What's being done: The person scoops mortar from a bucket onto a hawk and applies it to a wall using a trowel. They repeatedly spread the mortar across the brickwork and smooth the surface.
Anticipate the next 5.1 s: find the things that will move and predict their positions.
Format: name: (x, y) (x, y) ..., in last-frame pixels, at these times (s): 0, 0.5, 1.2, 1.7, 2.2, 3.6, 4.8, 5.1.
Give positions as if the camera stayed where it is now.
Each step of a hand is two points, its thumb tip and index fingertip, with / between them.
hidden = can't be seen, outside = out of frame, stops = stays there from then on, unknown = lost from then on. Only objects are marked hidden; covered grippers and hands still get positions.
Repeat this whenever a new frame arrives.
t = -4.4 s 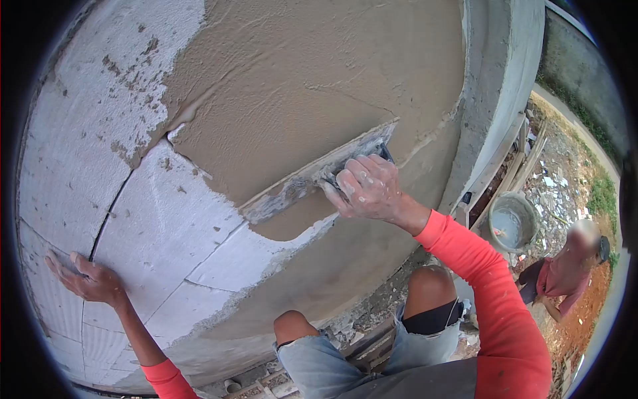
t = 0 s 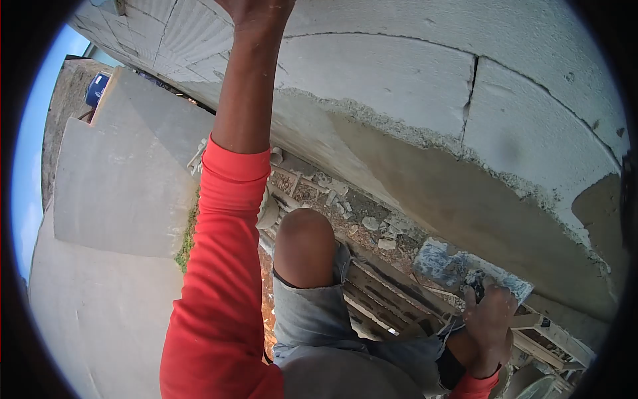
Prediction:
rectangular steel plastering trowel with black handle: hidden (432, 253) (438, 249) (433, 251) (432, 279) (462, 280) (472, 289) (467, 280)
small mortar trowel with wooden handle: hidden hidden hidden (455, 391) (455, 391) (455, 391) (461, 390) (472, 395)

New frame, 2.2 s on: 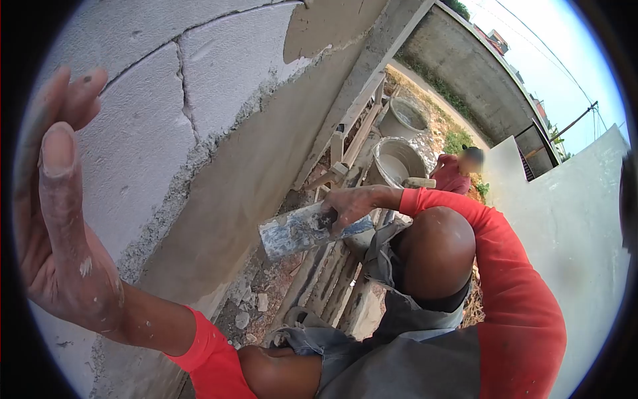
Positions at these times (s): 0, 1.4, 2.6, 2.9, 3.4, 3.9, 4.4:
rectangular steel plastering trowel with black handle: (311, 226) (307, 202) (315, 191) (307, 197) (315, 195) (335, 176) (359, 166)
small mortar trowel with wooden handle: (410, 183) (410, 183) (405, 183) (410, 167) (404, 172) (406, 179) (411, 153)
left hand: (105, 168)/(101, 125) (304, 194)/(317, 201) (307, 192)/(307, 198) (298, 195)/(299, 203) (305, 190)/(310, 198) (326, 177)/(332, 179) (359, 175)/(362, 174)
right hand: (334, 232)/(332, 224) (314, 204)/(315, 195) (407, 189)/(411, 183) (426, 171)/(427, 167) (411, 178)/(411, 176) (415, 182)/(418, 186) (422, 164)/(423, 173)

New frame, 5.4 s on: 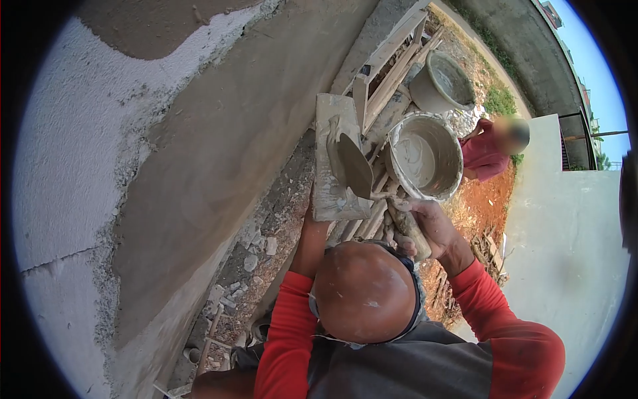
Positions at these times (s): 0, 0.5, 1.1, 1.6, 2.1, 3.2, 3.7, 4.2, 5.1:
rectangular steel plastering trowel with black handle: (339, 158) (305, 157) (268, 123) (161, 51) hidden outside outside outside hidden
small mortar trowel with wooden handle: (373, 190) (433, 172) (441, 188) (441, 188) (441, 188) (441, 188) (441, 188) (441, 188) hidden
left hand: (348, 168)/(348, 149) (319, 156)/(312, 122) (232, 185)/(262, 138) (126, 150)/(144, 125) unknown
right hand: (406, 199)/(393, 215) (438, 172)/(440, 169) (311, 117)/(283, 106) (188, 20)/(177, 48) unknown

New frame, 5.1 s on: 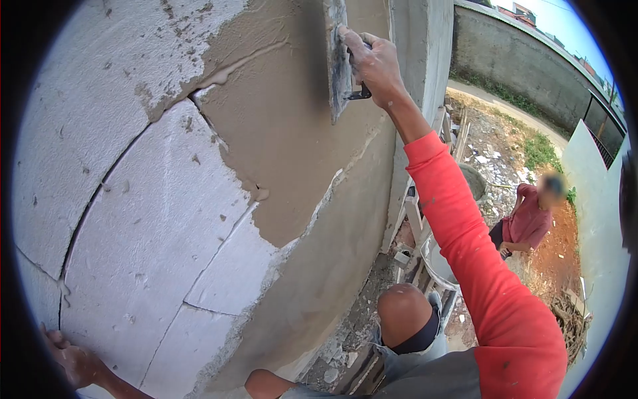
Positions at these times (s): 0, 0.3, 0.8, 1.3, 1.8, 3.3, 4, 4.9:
rectangular steel plastering trowel with black handle: (338, 55) (274, 77) (369, 56) (292, 137) (405, 124) (368, 288) (386, 256) (414, 248)
small mortar trowel with wooden handle: hidden hidden hidden hidden hidden (459, 269) (452, 263) (432, 253)
right hand: (342, 33)/(350, 56) (298, 78)/(313, 88) (373, 47)/(376, 61) (314, 146)/(330, 143) (407, 124)/(411, 132) (461, 274)/(470, 266) (456, 274)/(464, 276) (450, 248)/(440, 260)

